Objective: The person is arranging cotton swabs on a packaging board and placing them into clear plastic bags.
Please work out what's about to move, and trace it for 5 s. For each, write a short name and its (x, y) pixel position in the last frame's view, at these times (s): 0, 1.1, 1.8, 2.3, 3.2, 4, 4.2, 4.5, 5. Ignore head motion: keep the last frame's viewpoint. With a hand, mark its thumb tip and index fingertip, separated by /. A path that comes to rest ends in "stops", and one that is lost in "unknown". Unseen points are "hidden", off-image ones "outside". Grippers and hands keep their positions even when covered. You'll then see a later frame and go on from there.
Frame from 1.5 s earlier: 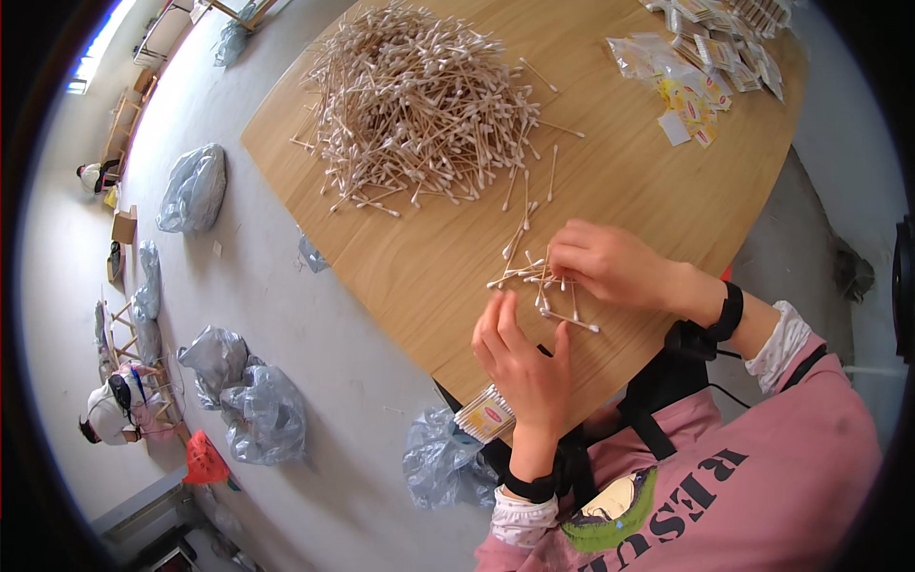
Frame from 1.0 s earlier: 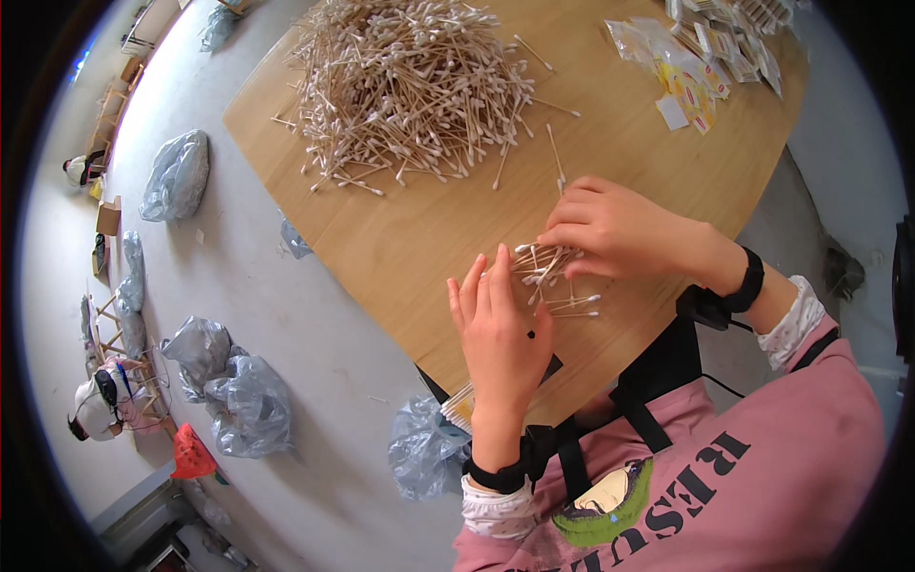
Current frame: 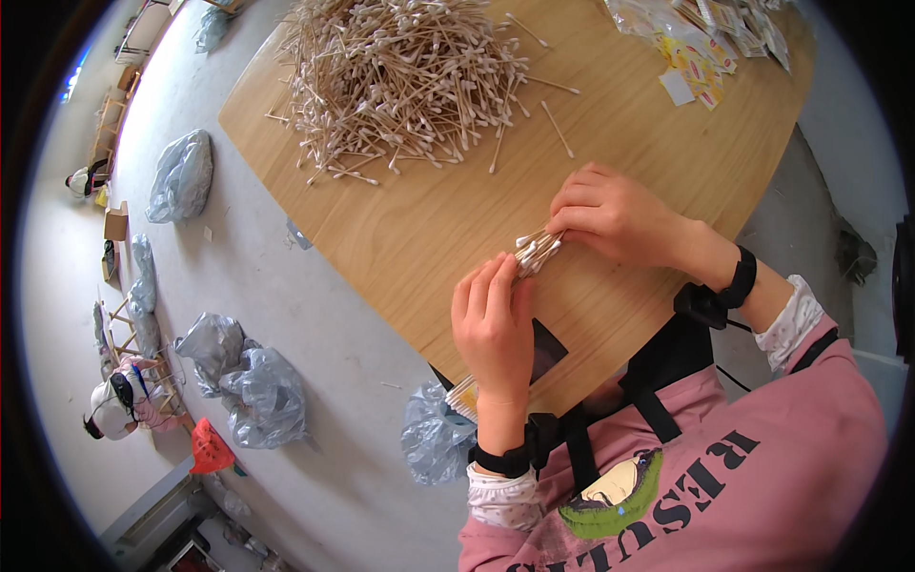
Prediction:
bunch of cotton swabs: (533, 255) (550, 247) (557, 263) (553, 266) (543, 268) (563, 286) (572, 303) (570, 295) (566, 282)
single cotton swab: hidden (554, 198) (550, 204) (604, 228) (739, 240) hidden hidden hidden hidden
left hand: (523, 281)/(510, 258) (608, 261)/(519, 222) (614, 279)/(531, 243) (607, 289)/(521, 245) (595, 287)/(505, 252) (620, 326)/(542, 268) (632, 341)/(553, 288) unknown
right hand: (567, 239)/(562, 231) (617, 189)/(596, 175) (563, 204)/(555, 198) (614, 235)/(603, 226) (734, 249)/(724, 227) (690, 256)/(681, 226) (651, 273)/(636, 247) (722, 228)/(709, 194) (720, 249)/(709, 229)

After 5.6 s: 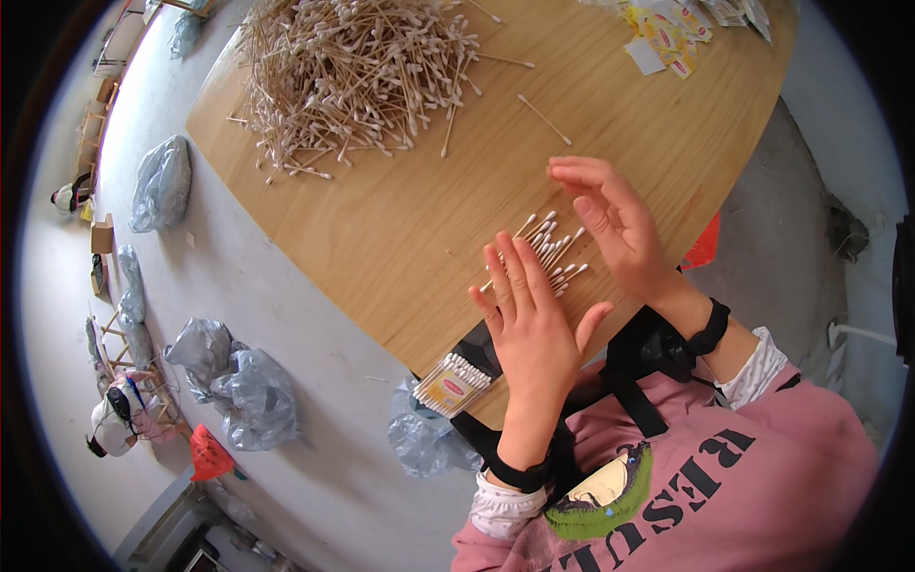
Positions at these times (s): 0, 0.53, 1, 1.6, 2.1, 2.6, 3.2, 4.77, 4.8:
bunch of cotton swabs: (540, 257) (525, 276) (525, 276) (523, 279) (520, 278) (520, 272) (523, 264) (507, 244) (510, 245)
left hand: (608, 299)/(514, 242) (447, 347)/(413, 287) (427, 334)/(416, 259) (458, 363)/(415, 309) (485, 375)/(428, 342) (442, 332)/(399, 283) (545, 267)/(469, 220) (584, 265)/(482, 214) (583, 264)/(482, 212)
right hand: (576, 202)/(558, 173) (587, 223)/(543, 180) (578, 206)/(521, 180) (569, 374)/(539, 301) (556, 296)/(565, 285) (589, 220)/(542, 171) (592, 292)/(603, 240) (615, 172)/(591, 140) (613, 166)/(591, 136)

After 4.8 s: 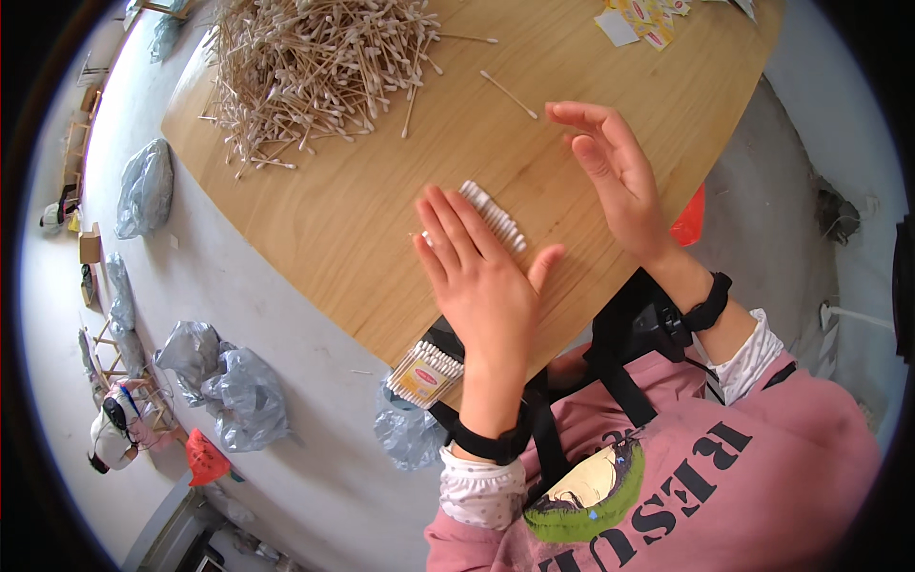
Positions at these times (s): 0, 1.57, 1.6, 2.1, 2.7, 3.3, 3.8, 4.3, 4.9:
bunch of cotton swabs: (478, 226) (491, 260) (491, 260) (498, 259) (501, 254) (494, 260) (497, 265) (492, 268) (490, 274)
single cotton swab: hidden hidden hidden (479, 235) (557, 201) hidden hidden hidden hidden
left hand: (559, 244)/(448, 193) (449, 345)/(396, 280) (445, 344)/(390, 281) (601, 288)/(501, 241) (594, 282)/(498, 238) (389, 299)/(364, 252) (408, 301)/(397, 235) (415, 331)/(385, 264) (424, 326)/(401, 259)
right hand: (583, 137)/(560, 109) (557, 243)/(518, 189) (554, 239)/(522, 187) (499, 225)/(506, 219) (590, 197)/(598, 187) (653, 154)/(610, 137) (544, 193)/(484, 179) (554, 232)/(501, 176) (521, 228)/(479, 197)

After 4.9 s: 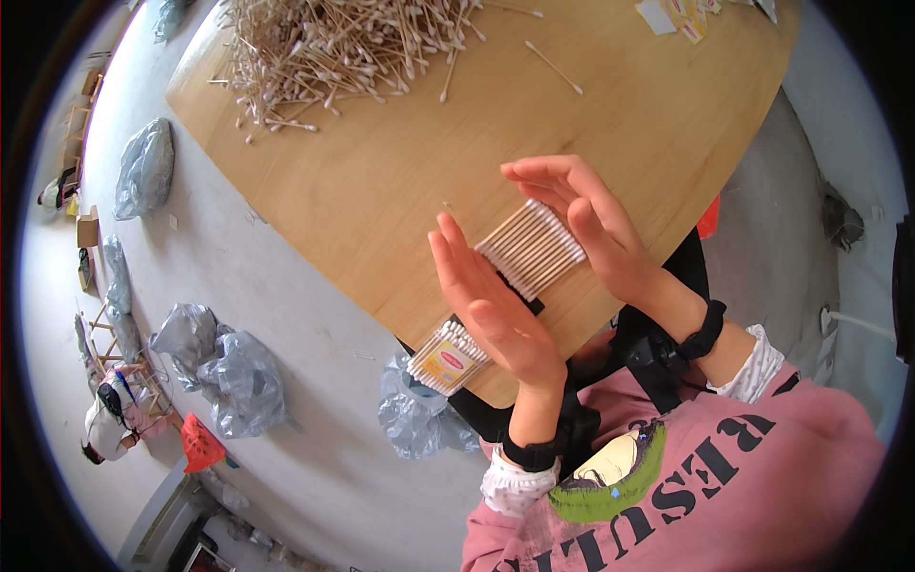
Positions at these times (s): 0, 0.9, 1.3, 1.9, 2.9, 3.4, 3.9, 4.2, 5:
small bunch of cotton swabs: hidden (355, 99) (427, 174) (471, 190) (480, 188) (480, 190) (483, 186) (485, 184) (481, 198)
left hand: (461, 303)/(431, 233) (380, 93)/(351, 107) (451, 206)/(436, 199) (410, 153)/(374, 156) (570, 221)/(456, 180) (553, 205)/(442, 163) (554, 223)/(444, 165) (554, 225)/(444, 166) (542, 242)/(428, 194)
right hand: (572, 200)/(519, 170) (496, 142)/(495, 134) (507, 143)/(490, 134) (489, 186)/(479, 179) (518, 166)/(515, 159) (515, 168)/(516, 166) (527, 158)/(523, 155) (522, 150)/(517, 150) (520, 167)/(506, 161)

